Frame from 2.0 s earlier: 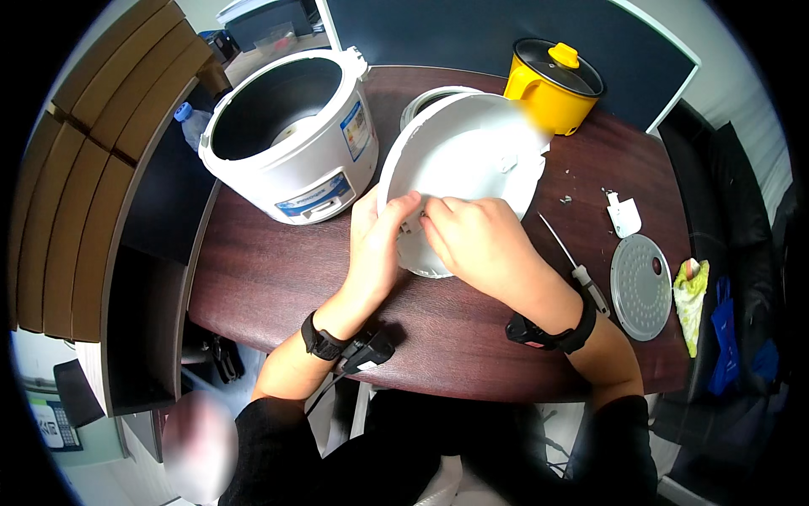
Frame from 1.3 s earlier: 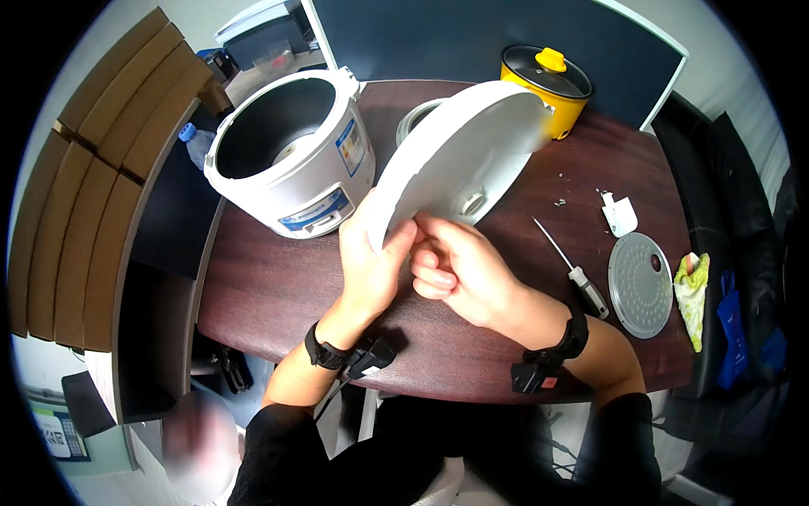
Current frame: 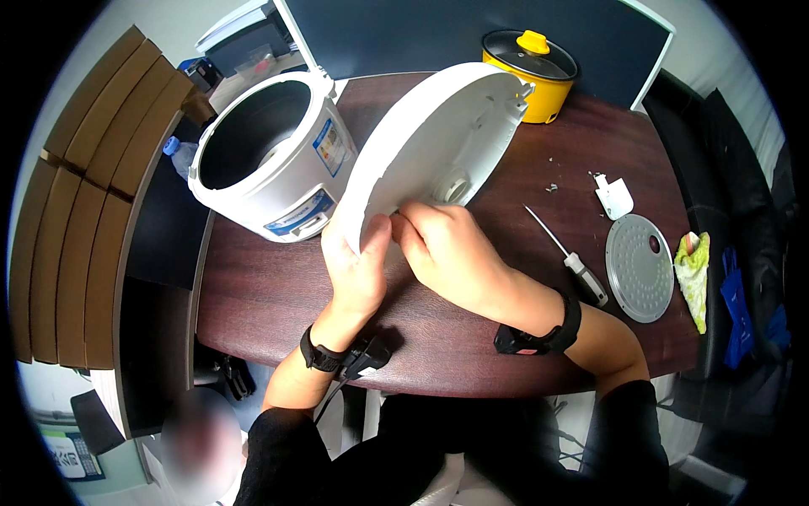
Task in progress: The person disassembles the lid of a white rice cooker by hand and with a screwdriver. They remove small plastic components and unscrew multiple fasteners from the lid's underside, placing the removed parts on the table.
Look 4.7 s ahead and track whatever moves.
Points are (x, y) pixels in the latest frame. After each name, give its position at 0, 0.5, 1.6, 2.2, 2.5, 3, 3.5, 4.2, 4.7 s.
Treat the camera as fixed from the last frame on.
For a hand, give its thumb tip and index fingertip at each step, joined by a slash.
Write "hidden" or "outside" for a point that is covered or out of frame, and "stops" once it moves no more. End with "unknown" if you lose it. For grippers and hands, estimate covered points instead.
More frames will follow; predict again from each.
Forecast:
white rice cooker lid: (434, 149) (423, 151) (401, 157) (403, 156) (400, 152) stops
small metal screw: hidden hidden (552, 179) (410, 215) (394, 209) stops
left hand: (382, 221)/(373, 183) (364, 213)/(360, 183) (348, 191)/(358, 175) (351, 190)/(368, 179) (355, 189)/(372, 185) stops
right hand: (393, 220)/(403, 222) (389, 214)/(388, 245) (563, 186)/(567, 185) (418, 219)/(425, 216) (400, 215)/(408, 208) (397, 214)/(410, 210) (395, 213)/(405, 212) (412, 222)/(405, 216) (394, 213)/(407, 213)

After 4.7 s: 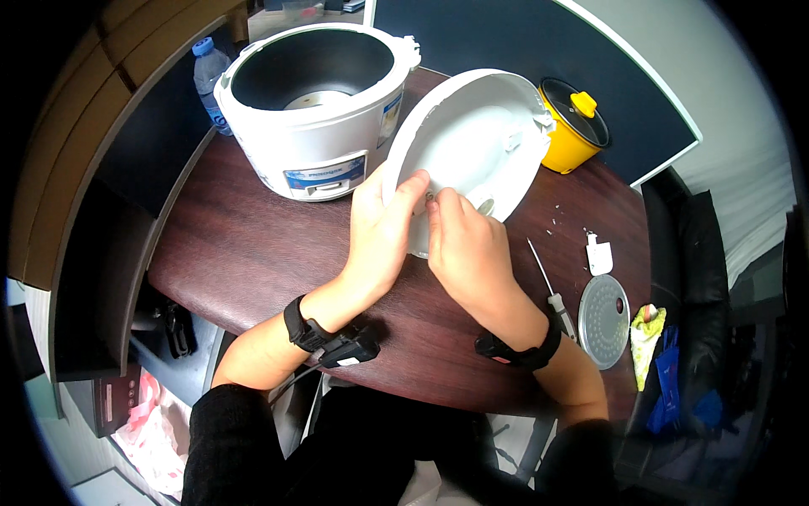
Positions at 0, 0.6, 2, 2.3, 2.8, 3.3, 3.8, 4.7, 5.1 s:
white rice cooker lid: (466, 154) (470, 157) (468, 155) (473, 156) (472, 157) (468, 151) (470, 160) (481, 190) (462, 178)
left hand: (419, 172)/(428, 179) (420, 175)/(429, 179) (427, 181)/(433, 177) (427, 183)/(432, 173) (429, 184)/(435, 168) (426, 181)/(432, 173) (414, 168)/(428, 171) (406, 164)/(427, 169) (398, 161)/(402, 165)
right hand: (430, 208)/(442, 213) (435, 216)/(447, 220) (433, 211)/(423, 232) (438, 216)/(425, 232) (436, 217)/(447, 222) (431, 208)/(429, 220) (436, 218)/(448, 219) (600, 226)/(600, 226) (579, 260)/(581, 264)

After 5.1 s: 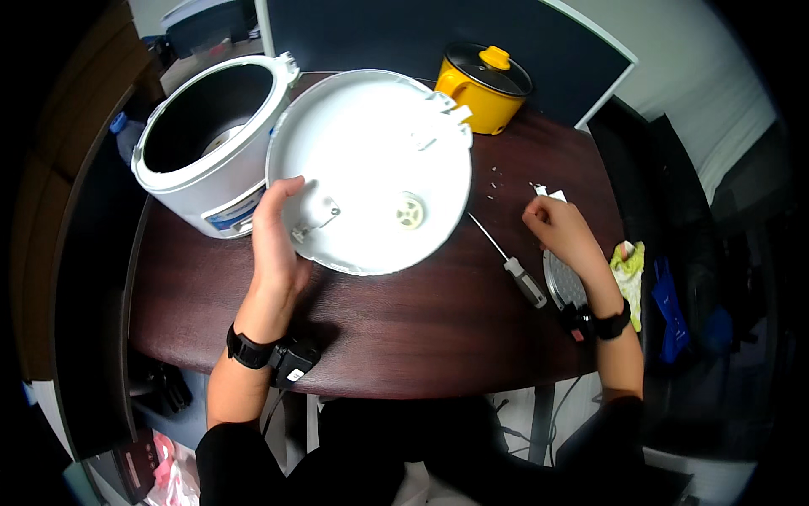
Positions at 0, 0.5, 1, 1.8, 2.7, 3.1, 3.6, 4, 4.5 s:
white rice cooker lid: (369, 172) (363, 169) (365, 168) (383, 173) (385, 175) (387, 176) stops
small metal screw: (490, 197) (490, 197) (485, 168) (433, 148) (435, 150) hidden hidden hidden hidden
left hand: (297, 178)/(312, 178) (294, 176)/(306, 173) (295, 183)/(303, 178) (324, 211)/(336, 191) (334, 219)/(341, 185) (334, 218)/(342, 185) (337, 217)/(344, 182) (338, 219)/(345, 187) (337, 219)/(345, 190)
right hand: (528, 218)/(532, 221) (493, 200)/(497, 198) (493, 171)/(493, 173) (444, 149)/(451, 151) (441, 155)/(451, 153) (441, 158)/(453, 159) (443, 159)/(451, 160) (440, 157)/(447, 163) (438, 163)/(447, 164)

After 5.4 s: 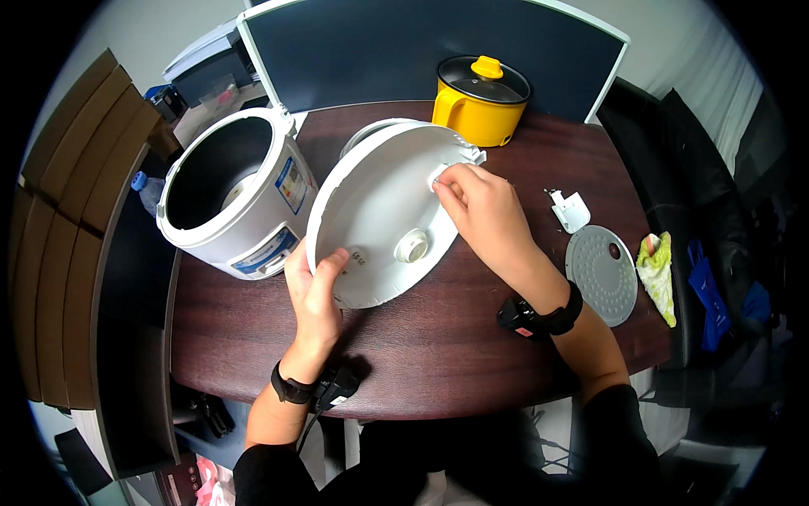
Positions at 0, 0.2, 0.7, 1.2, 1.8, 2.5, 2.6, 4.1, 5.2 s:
white rice cooker lid: (391, 213) (392, 213) (391, 214) (393, 214) (393, 214) (393, 216) (393, 216) (405, 222) (412, 231)
left hand: (339, 252)/(347, 236) (340, 252)/(347, 236) (340, 253)/(347, 239) (342, 254)/(348, 237) (343, 254)/(349, 241) (342, 253)/(350, 244) (342, 253)/(350, 243) (328, 322)/(340, 244) (262, 249)/(339, 202)
right hand: (440, 190)/(452, 189) (441, 188)/(452, 189) (441, 190)/(452, 188) (441, 190)/(452, 190) (440, 190)/(450, 189) (440, 194)/(452, 192) (442, 194)/(452, 193) (467, 178)/(481, 183) (516, 147)/(500, 164)

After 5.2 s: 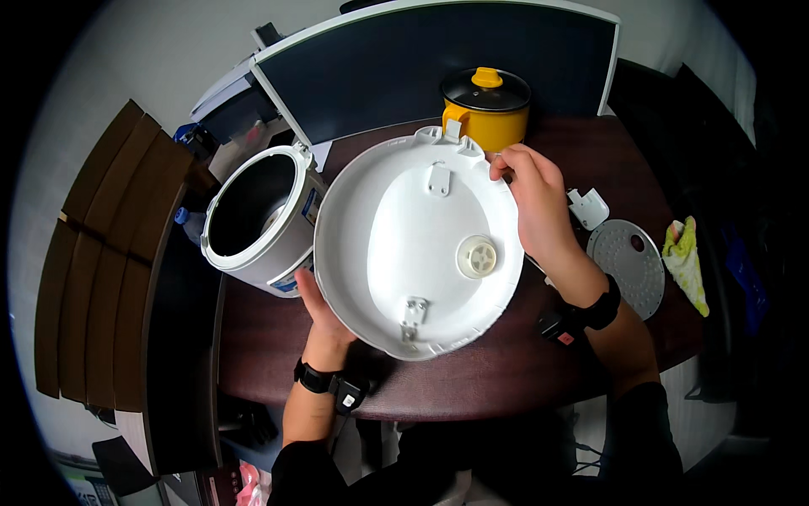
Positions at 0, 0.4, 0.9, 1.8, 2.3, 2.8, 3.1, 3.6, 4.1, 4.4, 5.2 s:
white rice cooker lid: (418, 245) (416, 269) stops
small metal screw: hidden hidden (451, 201) (418, 238) (419, 238) (420, 236) (418, 236) (416, 237) (417, 236) (418, 235) hidden
left hand: (290, 271)/(357, 225) (287, 288)/(362, 238) (316, 313)/(365, 272) (362, 322)/(391, 252) (378, 324)/(394, 249) (381, 324)/(394, 240) (387, 328)/(393, 236) (386, 326)/(390, 234) (387, 324)/(390, 232) (387, 325)/(391, 232) (393, 331)/(395, 234)
right hand: (505, 154)/(493, 173) (466, 182)/(465, 189) (453, 204)/(459, 206) (425, 243)/(430, 240) (428, 243)/(432, 240) (426, 239)/(431, 239) (424, 237)/(421, 251) (428, 239)/(432, 233) (429, 244)/(434, 238) (427, 247)/(434, 240) (429, 244)/(443, 250)

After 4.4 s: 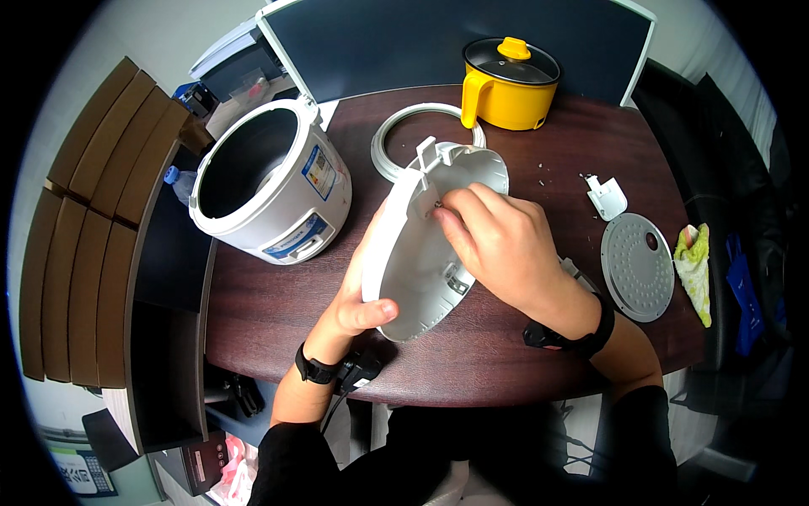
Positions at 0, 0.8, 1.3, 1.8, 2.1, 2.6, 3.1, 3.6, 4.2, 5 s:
white rice cooker lid: (430, 242) (432, 245) (434, 247) (431, 246) (434, 247) (437, 239) (418, 231) hidden hidden (408, 222)
small metal screw: (437, 205) hidden hidden (441, 211) (436, 208) (428, 204) (419, 199) hidden hidden hidden
small metal screw: (541, 182) (541, 182) (541, 182) (541, 182) (541, 182) (541, 182) (541, 182) (541, 182) (518, 176) (383, 205)
left hand: (399, 306)/(405, 199) (407, 316)/(409, 201) (403, 324)/(414, 207) (403, 321)/(415, 208) (404, 323)/(414, 207) (417, 335)/(409, 207) (390, 332)/(390, 193) unknown
right hand: (446, 219)/(455, 212) (449, 215)/(463, 224) (446, 218)/(460, 226) (456, 217)/(467, 215) (453, 224)/(460, 218) (446, 215)/(450, 239) (480, 188)/(477, 211) (545, 173)/(561, 191) (525, 174)/(537, 185) (418, 201)/(408, 220)

